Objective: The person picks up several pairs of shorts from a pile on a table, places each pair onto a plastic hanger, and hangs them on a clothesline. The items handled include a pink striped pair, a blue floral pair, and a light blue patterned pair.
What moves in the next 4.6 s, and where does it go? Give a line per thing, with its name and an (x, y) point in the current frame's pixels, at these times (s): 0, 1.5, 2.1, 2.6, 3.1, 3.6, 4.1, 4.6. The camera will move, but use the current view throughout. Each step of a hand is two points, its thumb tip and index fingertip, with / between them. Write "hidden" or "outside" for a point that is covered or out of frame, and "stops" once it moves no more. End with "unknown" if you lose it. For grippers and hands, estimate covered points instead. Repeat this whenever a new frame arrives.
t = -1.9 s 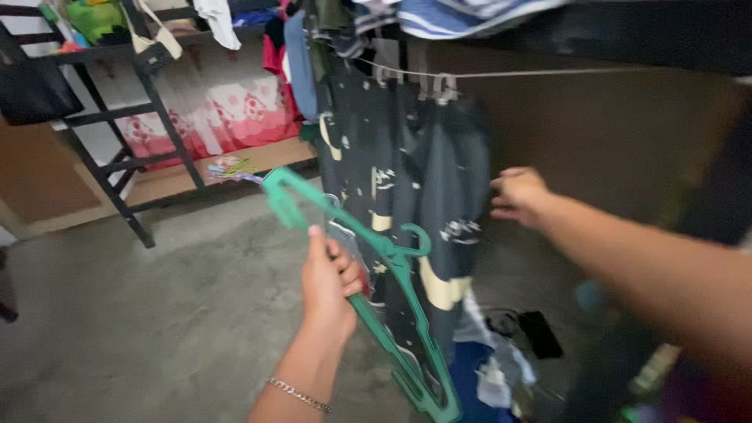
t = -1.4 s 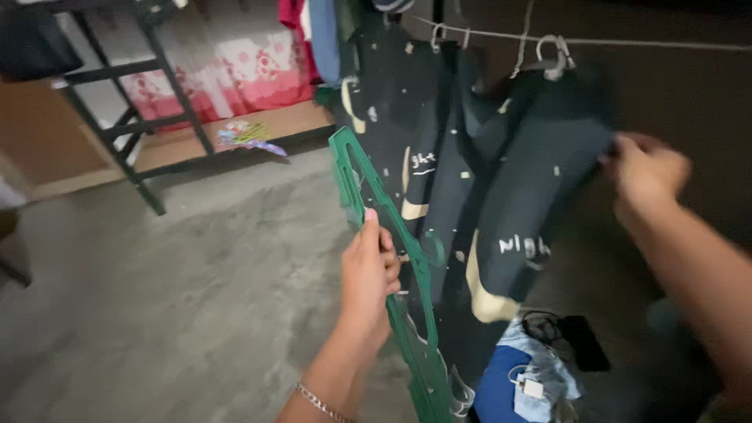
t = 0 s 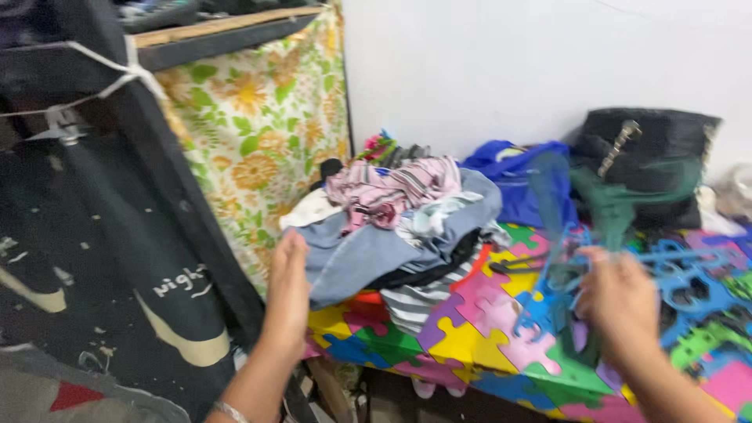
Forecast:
green plastic hanger: (605, 229) (560, 215) stops
pink striped shorts: (388, 190) (388, 190) (388, 190) (388, 190) (388, 190) (388, 190) (379, 206) (347, 218)
blue denim garment: (382, 249) (375, 220) (380, 159) (381, 170) (405, 238) (413, 271) (369, 290) (323, 325)
red plastic laundry basin: (382, 296) (382, 296) (382, 296) (382, 296) (386, 296) (420, 340) stops
left hand: (292, 244)/(295, 236) (372, 214)/(355, 210) (308, 185)/(303, 193) (301, 189)/(286, 196) (355, 264)/(375, 236) (322, 247)/(328, 214) (388, 258)/(376, 219) (498, 223)/(466, 170)
right hand: (585, 255)/(573, 264) (437, 270)/(449, 213) (443, 188)/(445, 183) (465, 209)/(470, 156) (453, 257)/(449, 262) (493, 299)/(512, 292) (413, 288)/(428, 258) (584, 284)/(595, 246)

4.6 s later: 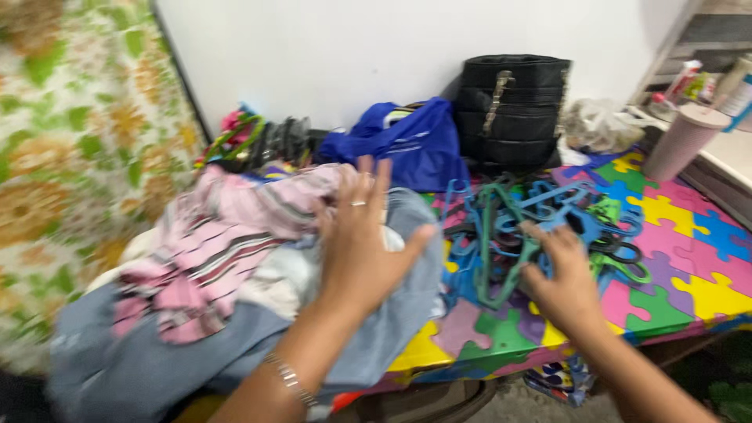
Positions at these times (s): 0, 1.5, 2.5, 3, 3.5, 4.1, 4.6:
green plastic hanger: (505, 244) (666, 138) outside stops
pink striped shorts: (229, 247) (229, 247) (359, 150) (357, 256) (390, 242) (433, 246) (517, 248)
left hand: (427, 234)/(375, 168) (514, 222)/(489, 208) (332, 74)/(345, 84) (218, 162)/(88, 161) (311, 212)/(284, 192) (374, 156)/(375, 143) (476, 125)/(472, 122)
right hand: (518, 269)/(523, 227) (539, 186)/(512, 192) (439, 199)/(435, 170) (345, 161)/(318, 183) (383, 191)/(340, 138) (495, 140)/(481, 155) (539, 205)/(538, 192)

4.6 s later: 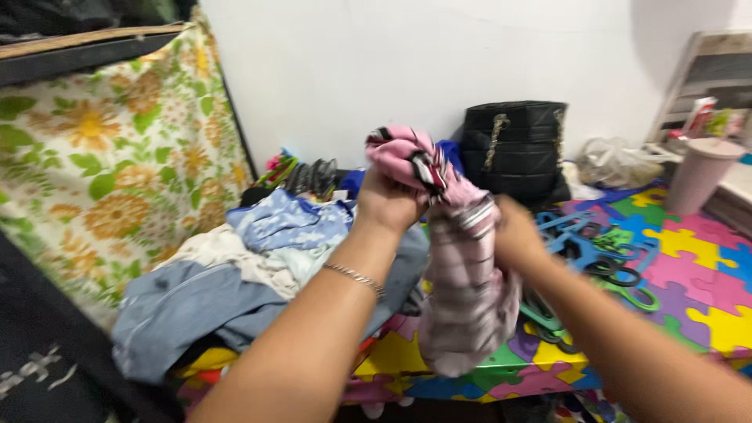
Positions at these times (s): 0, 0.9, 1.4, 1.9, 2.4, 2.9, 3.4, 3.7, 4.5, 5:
green plastic hanger: (538, 308) (538, 308) (538, 308) (538, 308) (538, 308) (538, 308) (538, 308) (538, 308) (551, 129) (441, 139)
pink striped shorts: (458, 253) (477, 190) (531, 192) (503, 206) (531, 203) (546, 246) (491, 167) (389, 200) (383, 221) (397, 223)
left hand: (396, 146)/(390, 144) (361, 165)/(399, 145) (430, 105)/(441, 107) (424, 177)/(403, 178) (433, 156)/(422, 157) (406, 166)/(405, 162) (373, 51)/(363, 67) (329, 74)/(315, 98) (288, 163)/(301, 152) (306, 156)/(326, 145)
right hand: (474, 216)/(478, 206) (596, 204)/(570, 204) (653, 151)/(613, 157) (595, 210)/(601, 200) (672, 132)/(660, 108) (703, 163)/(685, 172) (645, 150)/(629, 150) (528, 211)/(517, 210) (537, 165)/(537, 169) (447, 141)/(438, 138)

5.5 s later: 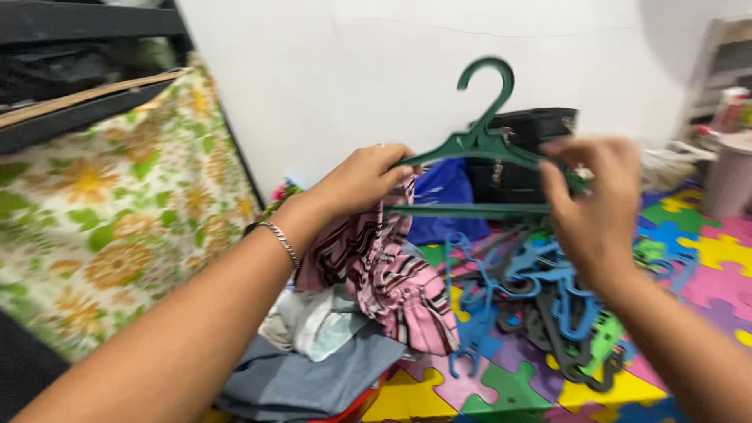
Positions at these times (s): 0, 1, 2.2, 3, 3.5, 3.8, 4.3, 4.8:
green plastic hanger: (482, 170) (526, 186) (465, 205) (453, 147) (435, 158) (429, 182) (436, 153) (492, 166)
pink striped shorts: (382, 270) (508, 293) (528, 267) (480, 245) (468, 240) (479, 251) (467, 251) (539, 241)
left hand: (412, 170)/(413, 164) (435, 191)/(439, 191) (395, 133)/(396, 148) (434, 123)/(424, 139) (406, 144)/(419, 162) (410, 173)/(423, 184) (412, 137)/(420, 160) (433, 143)/(432, 132)
right hand: (536, 172)/(544, 168) (682, 213)/(667, 222) (603, 133)/(584, 104) (608, 186)/(555, 156) (649, 145)/(637, 126) (673, 103)/(666, 88) (673, 116)/(657, 109) (639, 121)/(632, 86)

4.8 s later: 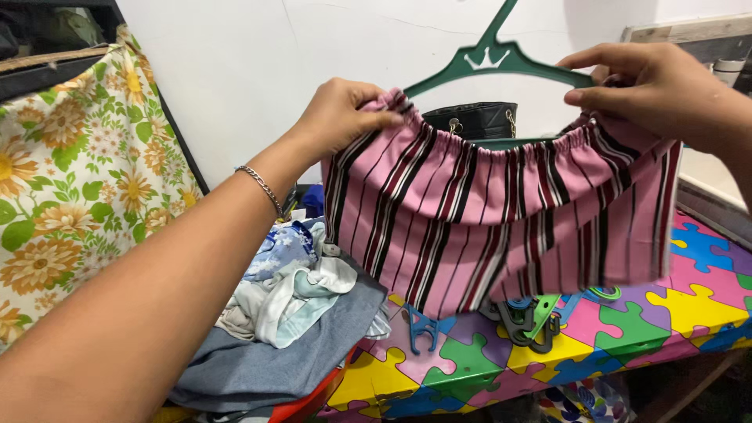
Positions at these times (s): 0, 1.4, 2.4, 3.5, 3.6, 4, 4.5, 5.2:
green plastic hanger: (491, 88) (5, 218) outside outside outside outside outside outside
pink striped shorts: (493, 211) (244, 320) outside outside outside outside outside outside
left hand: (398, 121)/(396, 112) outside outside outside outside outside outside outside
right hand: (571, 103)/(564, 74) (286, 157)/(268, 165) outside outside outside outside outside outside

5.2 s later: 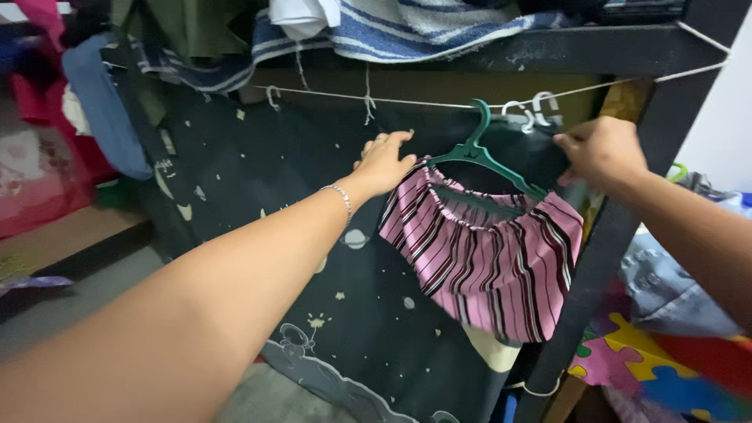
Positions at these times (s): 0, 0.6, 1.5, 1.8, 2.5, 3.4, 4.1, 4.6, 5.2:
green plastic hanger: (476, 170) (461, 184) (469, 168) (469, 166) (473, 165) (465, 172) (460, 171) (445, 183) (445, 183)
pink striped shorts: (488, 258) (459, 275) (461, 271) (429, 251) (474, 255) (464, 256) (474, 265) (450, 248) (450, 248)
dark moon-print curtain: (329, 276) (335, 263) (315, 243) stops
left hand: (413, 162)/(407, 137) (410, 181)/(416, 155) (404, 162)/(409, 161) (403, 139)/(400, 149) (396, 172)/(399, 169) (383, 185)/(385, 169) (407, 175)/(399, 135) (598, 199)/(627, 171) outside
right hand: (557, 143)/(565, 144) (548, 141)/(543, 145) (566, 186)/(567, 184) (560, 193)/(561, 192) (566, 154)/(570, 161) (560, 194)/(562, 180) (554, 231)/(564, 221) (685, 250)/(683, 238) outside

